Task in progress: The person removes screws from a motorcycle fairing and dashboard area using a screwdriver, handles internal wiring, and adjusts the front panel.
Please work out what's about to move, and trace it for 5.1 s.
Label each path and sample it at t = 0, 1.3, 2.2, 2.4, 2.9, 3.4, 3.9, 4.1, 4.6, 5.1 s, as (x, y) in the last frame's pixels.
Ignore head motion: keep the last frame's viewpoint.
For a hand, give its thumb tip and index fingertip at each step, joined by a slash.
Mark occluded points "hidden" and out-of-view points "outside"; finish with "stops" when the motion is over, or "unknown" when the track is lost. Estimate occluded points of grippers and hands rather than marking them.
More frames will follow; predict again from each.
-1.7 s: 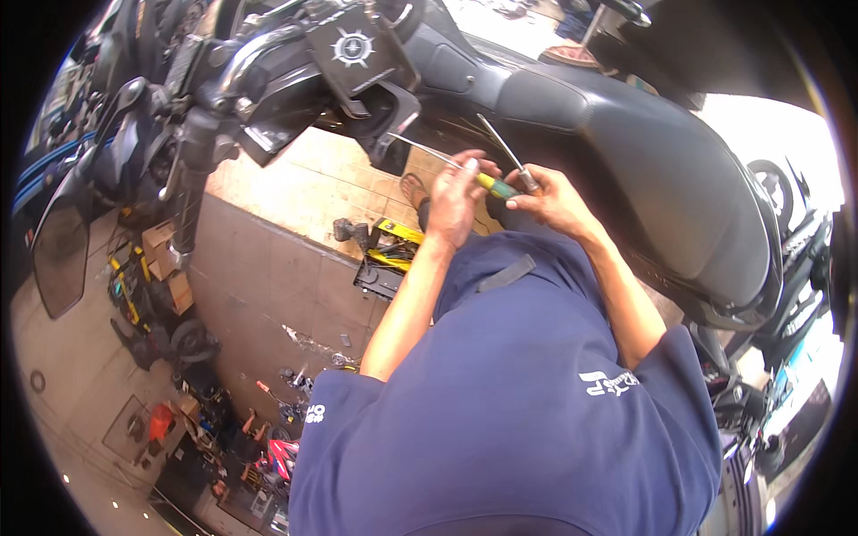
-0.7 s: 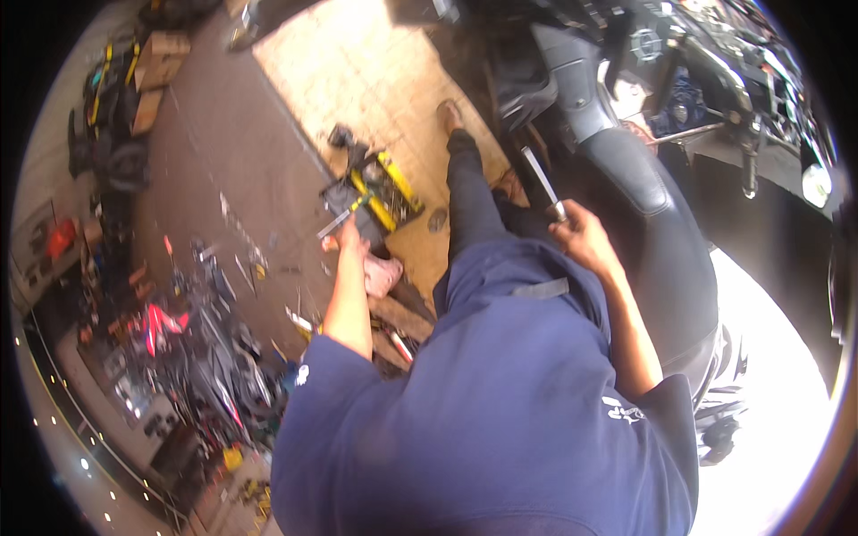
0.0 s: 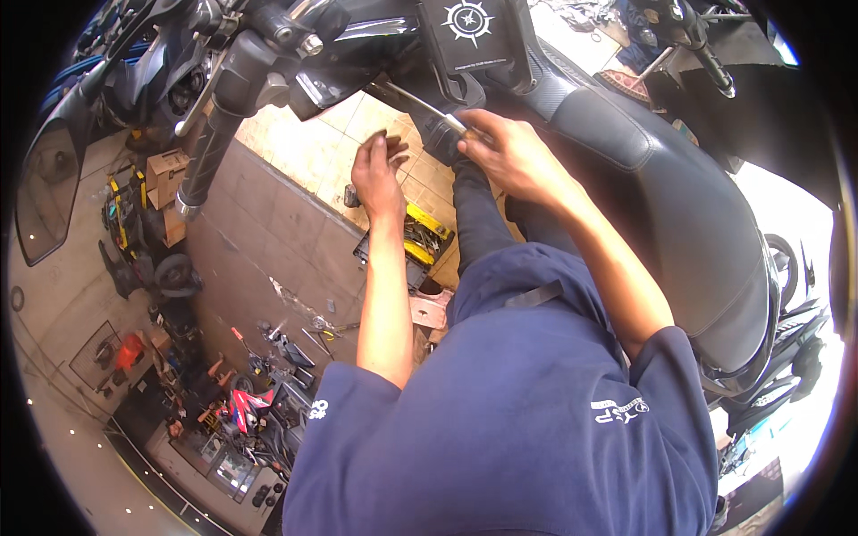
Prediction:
wooden-handled screwdriver: (454, 123) hidden (445, 50) (429, 92) (391, 205) (386, 217) (383, 225) (394, 211) (395, 212) (389, 220)
left hand: (380, 140)/(387, 133) (383, 70)/(384, 65) (388, 69)/(396, 60) (381, 68)/(389, 60) (354, 165)/(366, 168) (354, 182)/(360, 186) (356, 183)/(360, 189) (362, 177)/(366, 182) (359, 176)/(366, 177) (354, 189)/(360, 191)
right hand: (464, 143)/(460, 120) (455, 76)/(449, 61) (469, 63)/(470, 50) (475, 52)/(477, 55) (375, 72)/(377, 62) (373, 82)/(379, 75) (382, 90)/(378, 83) (380, 85)/(383, 79) (354, 78)/(361, 54) (368, 88)/(373, 74)

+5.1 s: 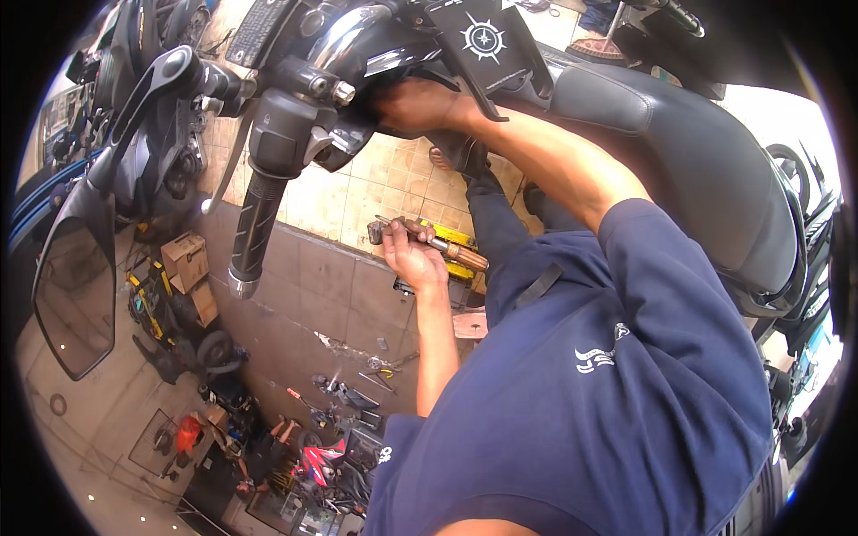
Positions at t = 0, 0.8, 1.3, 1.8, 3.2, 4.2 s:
wooden-handled screwdriver: (437, 244) (445, 229) (464, 214) (461, 219) (525, 213) (438, 119)
left hand: (395, 223)/(401, 223) (406, 201)/(414, 198) (422, 183)/(433, 182) (420, 193)/(429, 193) (520, 180)/(531, 183) (440, 153)/(432, 147)
right hand: (380, 123)/(380, 108) (398, 110)/(392, 99) (427, 98)/(421, 87) (409, 101)/(402, 86) outside (431, 66)/(425, 60)

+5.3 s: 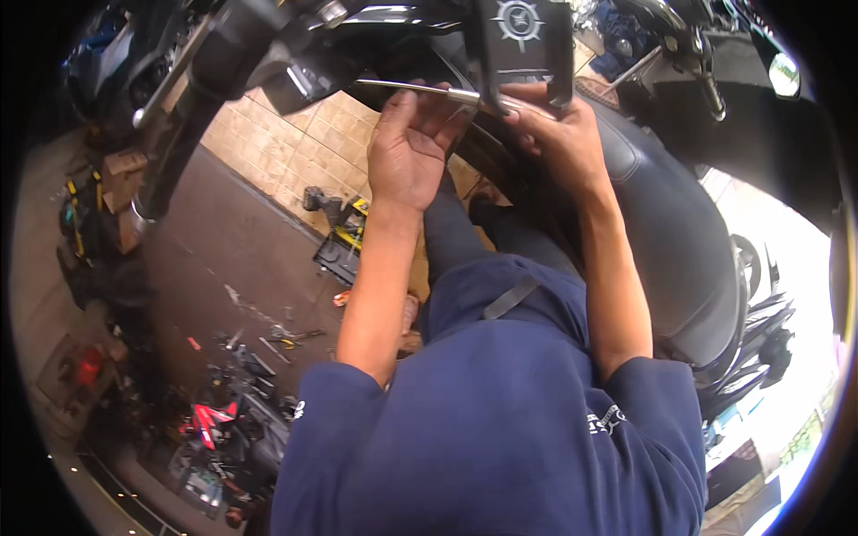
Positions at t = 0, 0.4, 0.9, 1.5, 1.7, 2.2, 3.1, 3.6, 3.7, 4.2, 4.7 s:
wooden-handled screwdriver: (460, 95) (440, 76) (422, 35) (414, 44) (418, 67) (442, 116) (400, 140) outside outside outside outside
left hand: (399, 95)/(419, 83) (356, 106)/(369, 90) (340, 81)/(314, 56) (328, 81)/(314, 76) (333, 83)/(325, 75) (234, 134)/(228, 108) (325, 99)/(326, 87) (322, 60)/(311, 65) (326, 58)/(315, 63) (334, 59)/(329, 54) (324, 58)/(325, 53)
right hand: (507, 114)/(504, 90) (520, 60)/(519, 40) (510, 27)/(526, 15) (495, 52)/(515, 31) (499, 86)/(521, 67) (493, 158)/(524, 125) (434, 213)/(462, 170) outside outside outside outside

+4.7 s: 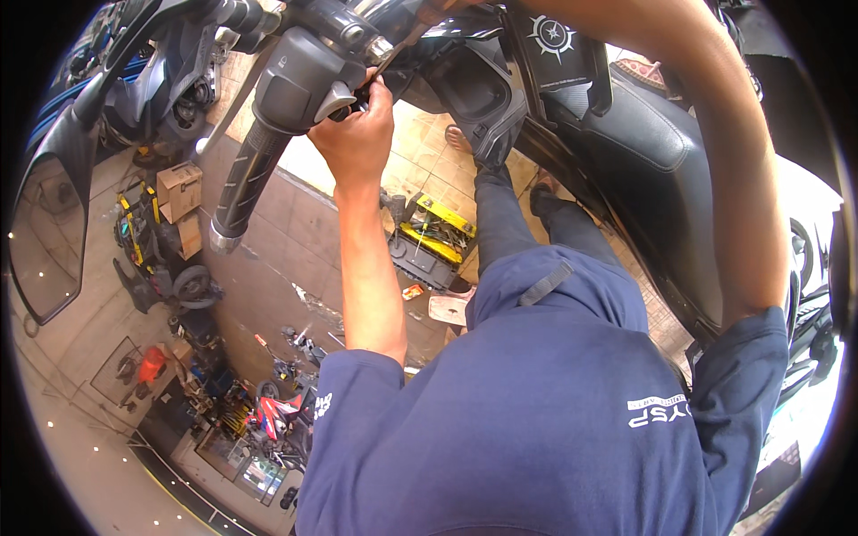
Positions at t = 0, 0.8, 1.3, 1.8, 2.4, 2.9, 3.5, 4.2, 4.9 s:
wooden-handled screwdriver: (418, 29) (436, 15) (697, 9) outside (428, 28) (415, 38) (426, 41) (421, 45) (423, 49)
scooter handlebar with mirrors and phone holder: (355, 20) (355, 20) outside (517, 10) (536, 40) stops
left hand: (373, 77)/(372, 73) (372, 79)/(371, 76) (247, 250)/(265, 212) (478, 320)/(460, 294) (342, 138)/(331, 120) (377, 117)/(374, 96) (378, 111)/(377, 99) (377, 117)/(372, 111) (373, 121)/(367, 124)

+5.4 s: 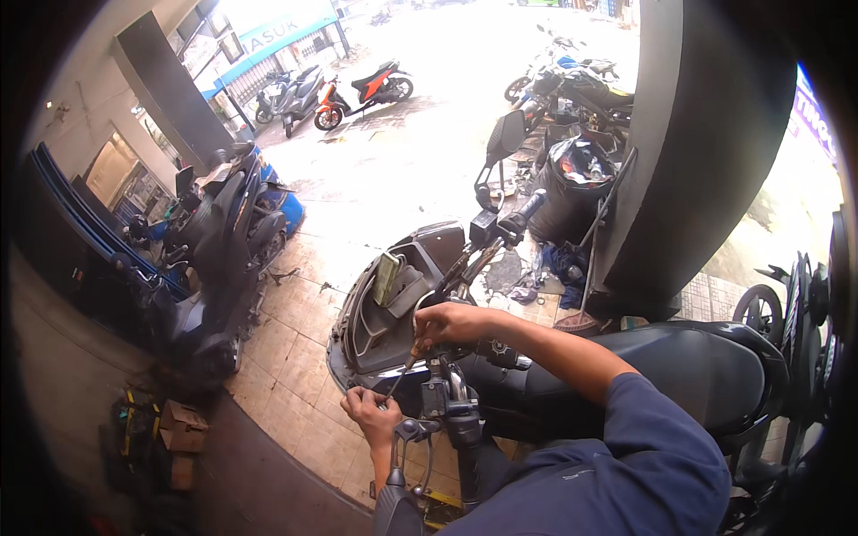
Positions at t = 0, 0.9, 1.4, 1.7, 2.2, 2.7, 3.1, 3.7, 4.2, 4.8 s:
right hand: (421, 341)/(421, 339) (422, 345)/(421, 338) (423, 345)/(419, 336) (423, 345)/(422, 337) (426, 342)/(422, 334) (421, 339)/(430, 332) (426, 330)/(420, 324) stops

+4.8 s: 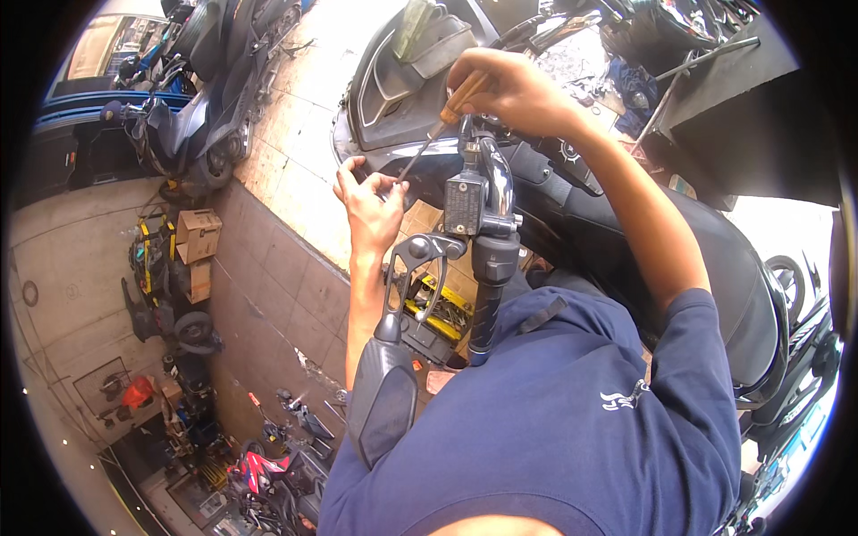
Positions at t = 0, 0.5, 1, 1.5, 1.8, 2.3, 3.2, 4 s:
wooden-handled screwdriver: (438, 127) (664, 93) (706, 173) (641, 180) (565, 184) (488, 202) (459, 181) (523, 54)
scooter handlebar with mirrors and phone holder: (509, 137) (509, 137) (509, 137) (509, 137) (563, 100) (427, 91) (441, 63) (458, 91)
left hand: (402, 186)/(394, 185) (423, 79)/(422, 69) (437, 26)/(452, 11) (363, 309)/(359, 296) (474, 337)/(470, 318) (366, 302)/(357, 308) (378, 301)/(368, 310) (407, 316)/(399, 322)
right hand: (470, 108)/(457, 85) (723, 123)/(733, 104) (743, 212)/(749, 196) (638, 197)/(632, 179) (547, 194)/(547, 195) (474, 200)/(463, 197) (444, 175)/(442, 183) (525, 58)/(534, 42)

